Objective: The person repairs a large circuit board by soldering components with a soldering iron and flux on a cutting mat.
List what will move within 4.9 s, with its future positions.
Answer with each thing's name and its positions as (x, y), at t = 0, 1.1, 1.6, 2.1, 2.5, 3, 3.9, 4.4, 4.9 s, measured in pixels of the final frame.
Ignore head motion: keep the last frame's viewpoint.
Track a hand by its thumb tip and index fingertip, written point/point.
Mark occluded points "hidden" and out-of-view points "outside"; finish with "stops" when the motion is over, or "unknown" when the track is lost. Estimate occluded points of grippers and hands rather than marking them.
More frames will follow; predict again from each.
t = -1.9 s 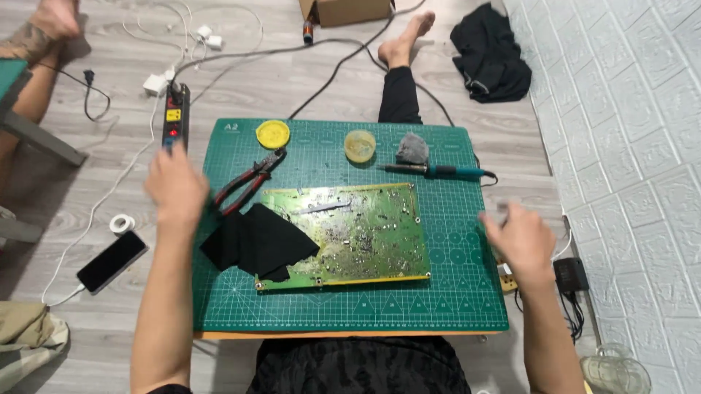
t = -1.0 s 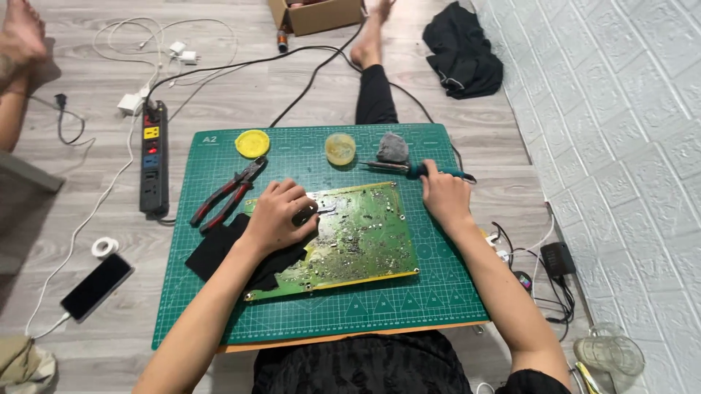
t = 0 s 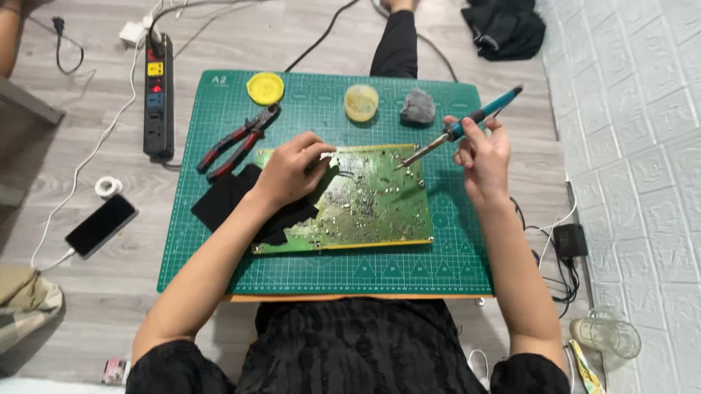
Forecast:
teal-handled soldering iron: (458, 129) (439, 149) (440, 149) (435, 148) (434, 143) (440, 146) stops
short piece of solder wire: (328, 156) (336, 157) (340, 164) (346, 165) stops
left hand: (327, 164)/(333, 152) (333, 164)/(337, 151) (335, 172)/(341, 160) (338, 170)/(342, 160) stops
right hand: (474, 117)/(489, 120) (456, 131)/(452, 139) (456, 130)/(451, 138) (447, 131)/(443, 138) (448, 131)/(444, 136) (456, 129)/(449, 136) stops

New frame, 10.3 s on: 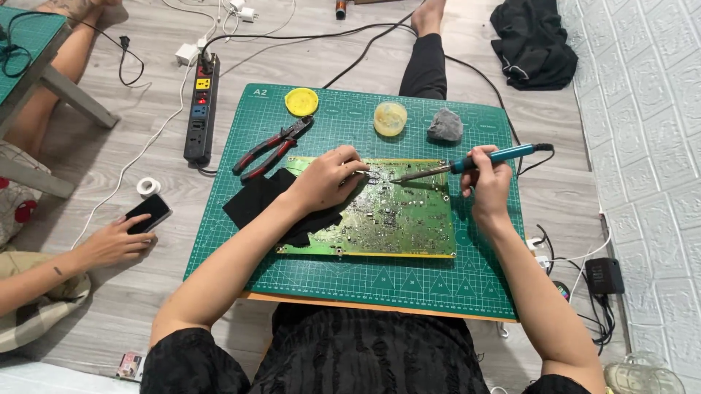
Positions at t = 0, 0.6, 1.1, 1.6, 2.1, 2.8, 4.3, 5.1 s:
right hand: (479, 149)/(473, 156) (470, 152)/(465, 159) (468, 153)/(463, 160) (468, 153)/(463, 161) (468, 154)/(462, 162) (479, 152)/(473, 159) (468, 158)/(463, 165) (467, 160)/(462, 166)

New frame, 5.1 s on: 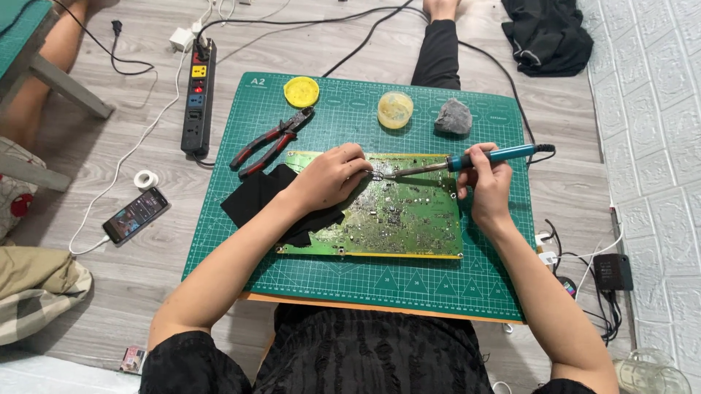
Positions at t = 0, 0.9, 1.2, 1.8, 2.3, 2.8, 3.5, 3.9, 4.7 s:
teal-handled soldering iron: (460, 163) (459, 162) (459, 162) (458, 162) (459, 162) (460, 161) (475, 157) stops
right hand: (475, 149)/(470, 155) (476, 148)/(471, 154) (475, 147)/(469, 153) (473, 149)/(466, 155) (474, 148)/(467, 155) (475, 148)/(469, 154) (491, 146)/(487, 157) stops

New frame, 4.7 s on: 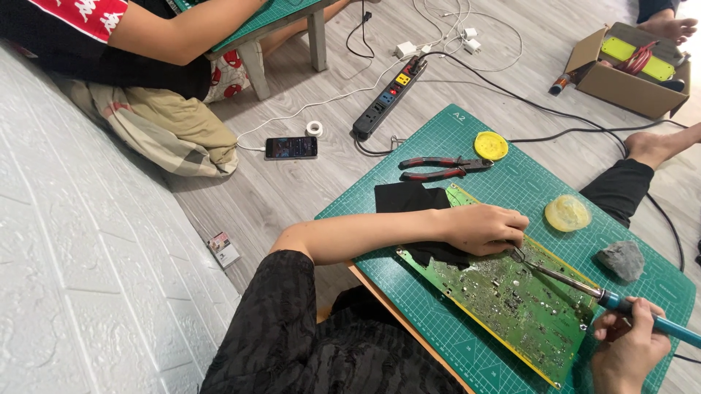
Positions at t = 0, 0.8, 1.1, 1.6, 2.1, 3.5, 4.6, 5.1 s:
teal-handled soldering iron: (613, 301) (613, 300) (613, 299) (614, 300) (612, 302) (598, 294) stops
right hand: (640, 303)/(628, 312) (640, 302)/(628, 311) (641, 303)/(627, 311) (641, 302)/(628, 311) (641, 299)/(631, 305) (625, 293)/(613, 295) stops

